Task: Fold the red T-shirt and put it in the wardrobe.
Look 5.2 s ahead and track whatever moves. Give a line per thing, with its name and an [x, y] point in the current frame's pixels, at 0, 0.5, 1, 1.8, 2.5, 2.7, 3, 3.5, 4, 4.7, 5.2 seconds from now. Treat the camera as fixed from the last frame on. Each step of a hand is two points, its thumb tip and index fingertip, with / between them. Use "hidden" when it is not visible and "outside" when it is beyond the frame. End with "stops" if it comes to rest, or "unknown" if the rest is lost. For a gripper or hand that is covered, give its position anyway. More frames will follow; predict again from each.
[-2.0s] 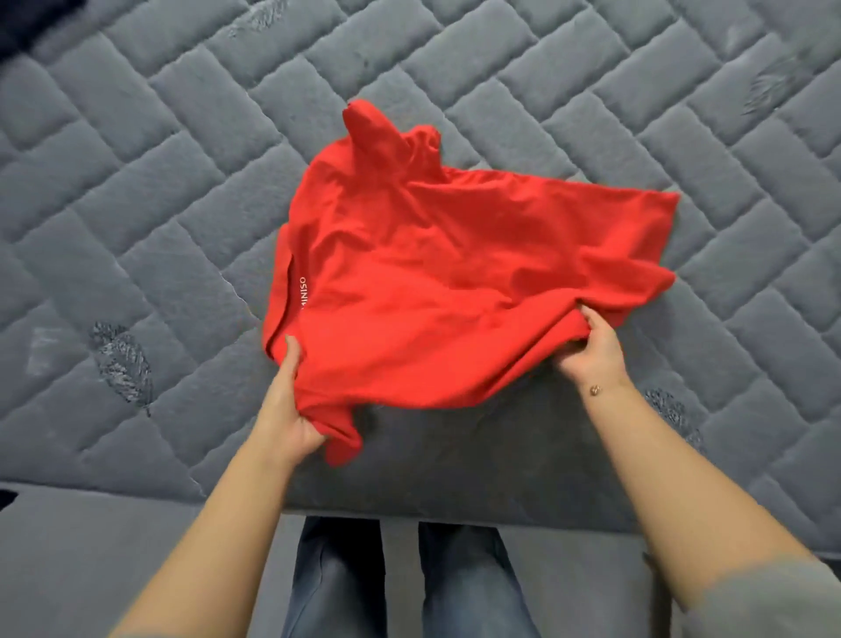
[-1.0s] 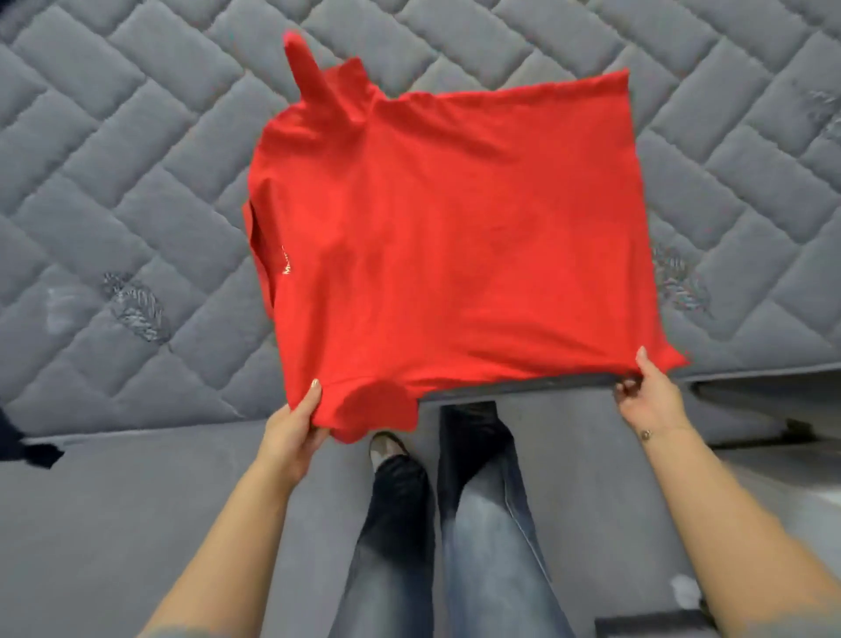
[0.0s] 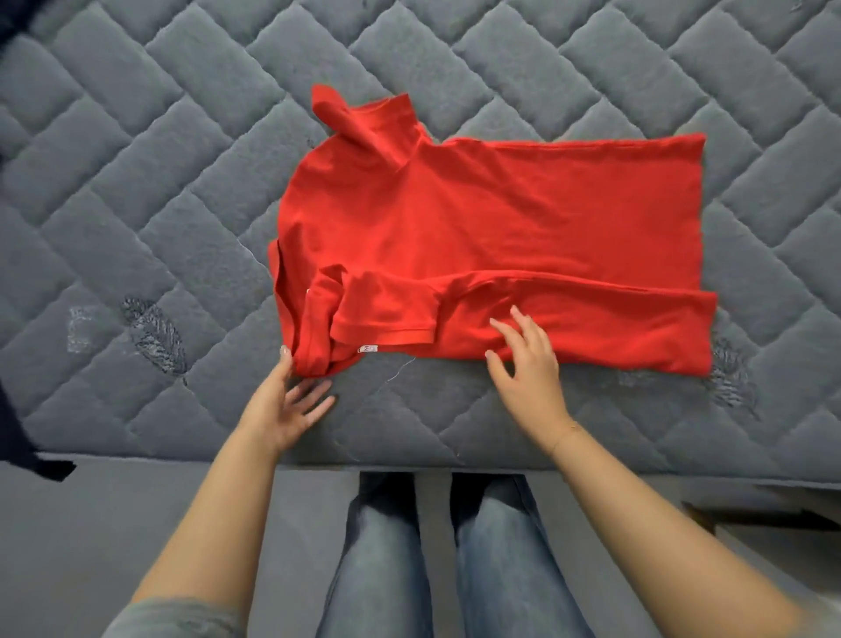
red polo T-shirt: [489, 250] [469, 252] [471, 246] [475, 256] [481, 259] [477, 255] [479, 257] [475, 258] [480, 258] [464, 259] [479, 248]
left hand: [295, 344]/[310, 354] [255, 350]/[235, 345] [310, 335]/[301, 343] [356, 342]/[341, 305] [401, 319]/[395, 315] [399, 316]/[392, 313] [406, 333]/[414, 303] [507, 363]/[502, 311] [337, 358]/[305, 351] [335, 330]/[332, 292] [465, 214]/[469, 179]
right hand: [488, 353]/[491, 321] [455, 365]/[464, 316] [562, 328]/[548, 355] [600, 331]/[606, 297] [679, 379]/[682, 373] [676, 350]/[694, 346] [674, 348]/[710, 319] [611, 355]/[628, 314] [459, 367]/[463, 359] [409, 353]/[424, 346] [551, 256]/[538, 232]

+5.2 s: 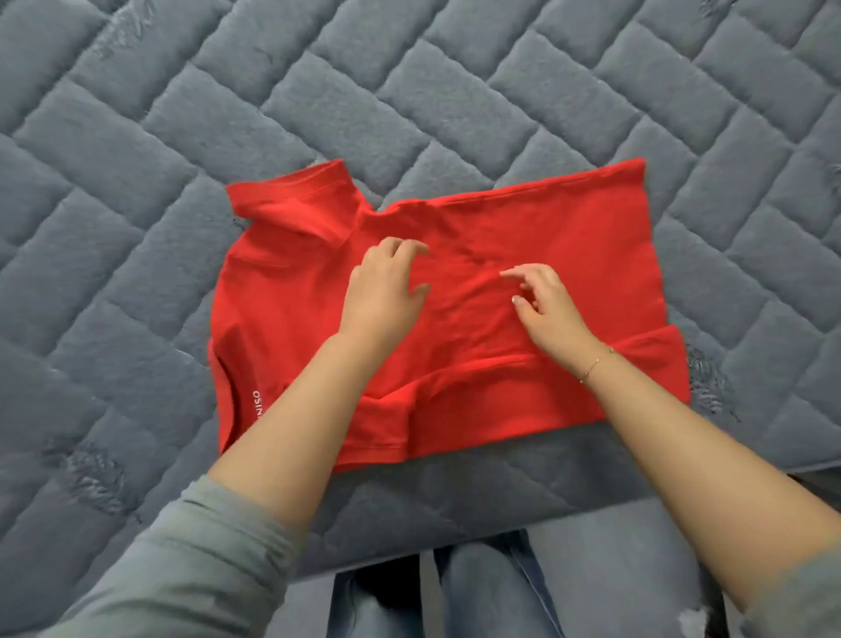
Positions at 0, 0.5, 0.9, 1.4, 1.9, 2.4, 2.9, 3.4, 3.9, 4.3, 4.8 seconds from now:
red polo T-shirt: [447, 316] [469, 317] [466, 359] [464, 364] [444, 362] [437, 378] [437, 375] [441, 371] [446, 369] [447, 361] [455, 366]
left hand: [424, 282]/[422, 244] [398, 222]/[366, 226] [416, 373]/[424, 329] [347, 247]/[314, 241] [318, 420]/[283, 409] [241, 348]/[236, 320] [218, 333]/[207, 318] [276, 364]/[265, 377] [318, 342]/[321, 352] [299, 325]/[296, 318] [320, 352]/[222, 368]
right hand: [521, 305]/[502, 281] [615, 198]/[592, 172] [656, 316]/[635, 294] [408, 320]/[421, 326] [368, 357]/[368, 345] [362, 347]/[365, 339] [359, 332]/[365, 326] [441, 354]/[427, 336] [524, 322]/[519, 322] [610, 258]/[604, 260] [625, 298]/[666, 289]

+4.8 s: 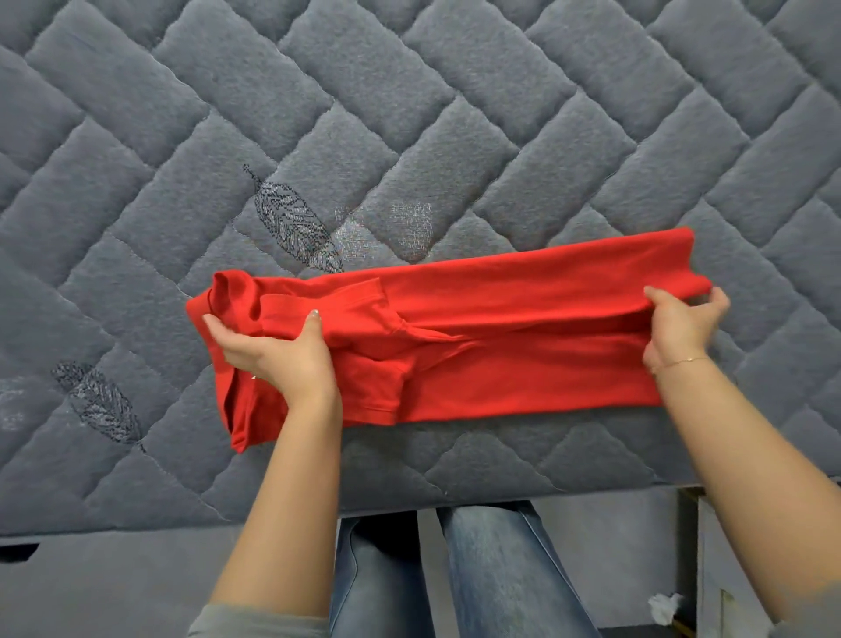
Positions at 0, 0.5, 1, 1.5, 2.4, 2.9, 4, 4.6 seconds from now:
red polo T-shirt: [453, 339] [451, 338] [474, 336] [496, 330] [548, 358] [336, 361] [274, 424] [364, 339]
left hand: [319, 311]/[221, 316] [427, 315]/[391, 274] [564, 317]/[582, 288] [594, 343]/[590, 326] [688, 267]/[695, 268] [258, 297]/[276, 287] [193, 388]/[214, 383] [285, 376]/[282, 370]
right hand: [642, 288]/[689, 282] [578, 284]/[591, 242] [662, 324]/[657, 288] [662, 364]/[660, 325] [714, 383]/[709, 373] [292, 429]/[291, 405] [331, 462]/[318, 467] [437, 340]/[450, 330]

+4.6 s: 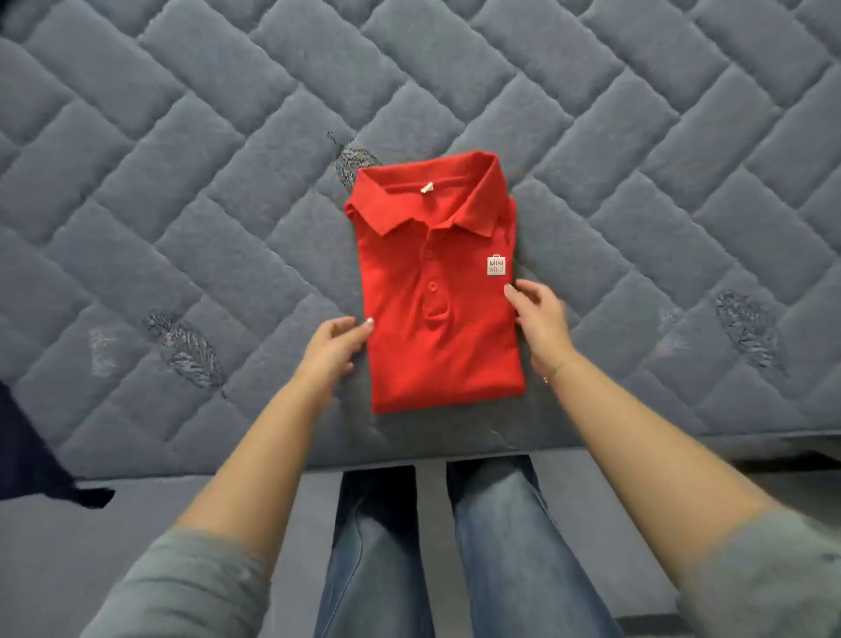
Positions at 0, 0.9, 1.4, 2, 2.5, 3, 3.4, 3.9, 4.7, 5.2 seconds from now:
red polo T-shirt: [438, 287] [439, 292] [440, 298] [401, 634] hidden hidden hidden hidden hidden hidden
left hand: [368, 318]/[361, 317] [385, 330]/[361, 320] [405, 222]/[396, 230] outside unknown
right hand: [506, 287]/[513, 282] [509, 314]/[523, 299] [463, 216]/[464, 217] [458, 520]/[415, 458] unknown

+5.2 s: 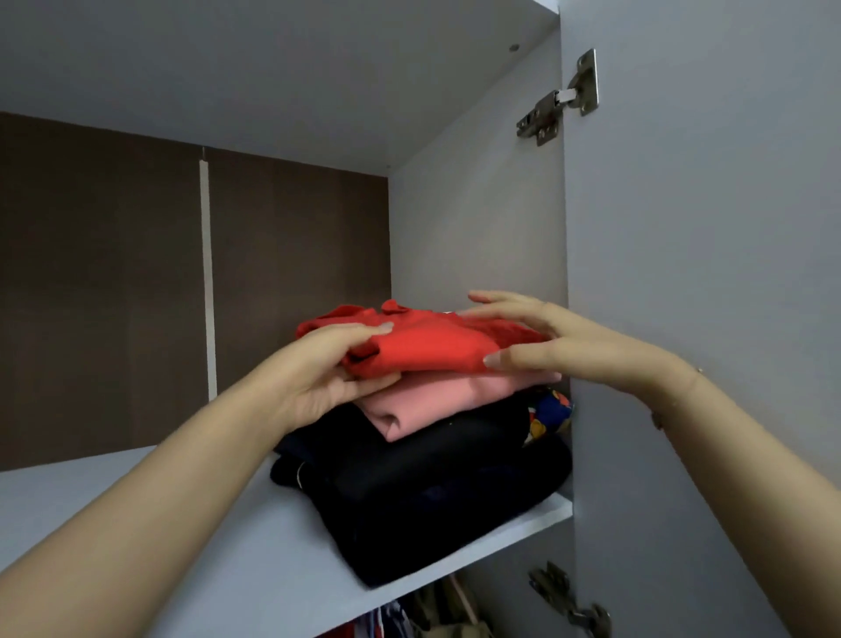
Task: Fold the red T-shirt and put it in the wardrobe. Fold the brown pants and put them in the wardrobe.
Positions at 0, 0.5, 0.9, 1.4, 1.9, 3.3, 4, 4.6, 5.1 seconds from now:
red polo T-shirt: [427, 342] [419, 298] [411, 345] [464, 357] [464, 357] hidden hidden hidden hidden
left hand: [393, 333]/[390, 331] [381, 299]/[364, 284] [363, 345]/[360, 340] [588, 589]/[575, 523] unknown
right hand: [480, 368]/[451, 326] [519, 282]/[463, 262] [511, 355]/[462, 328] outside/[724, 613] unknown

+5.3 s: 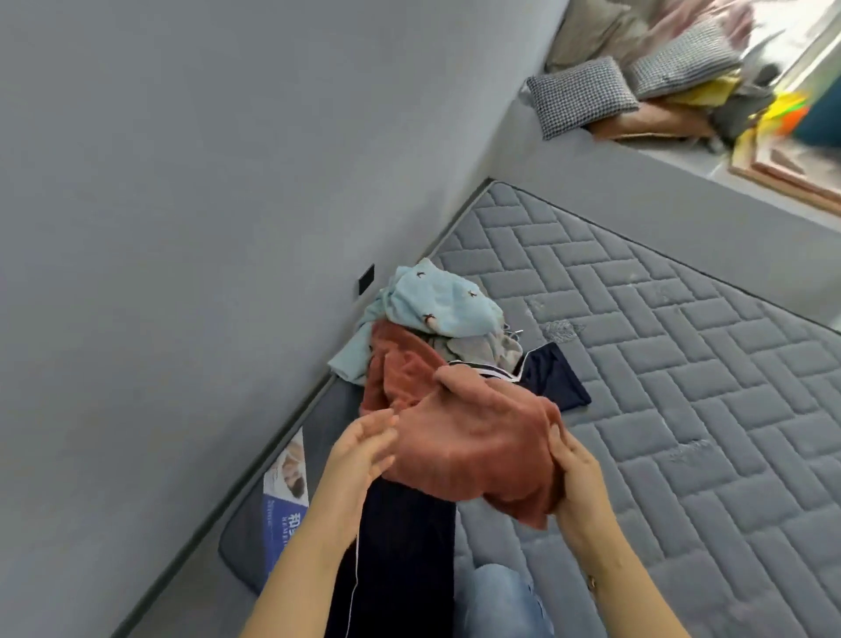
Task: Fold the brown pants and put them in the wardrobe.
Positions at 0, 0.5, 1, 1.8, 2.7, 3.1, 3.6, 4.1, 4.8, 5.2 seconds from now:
brown fleece pants: [463, 431] [527, 585] outside outside outside outside outside outside outside outside
left hand: [393, 432]/[398, 413] [497, 541]/[517, 542] outside outside outside outside outside outside [728, 592]/[738, 595] outside
right hand: [543, 417]/[523, 407] outside outside outside outside outside outside outside outside outside

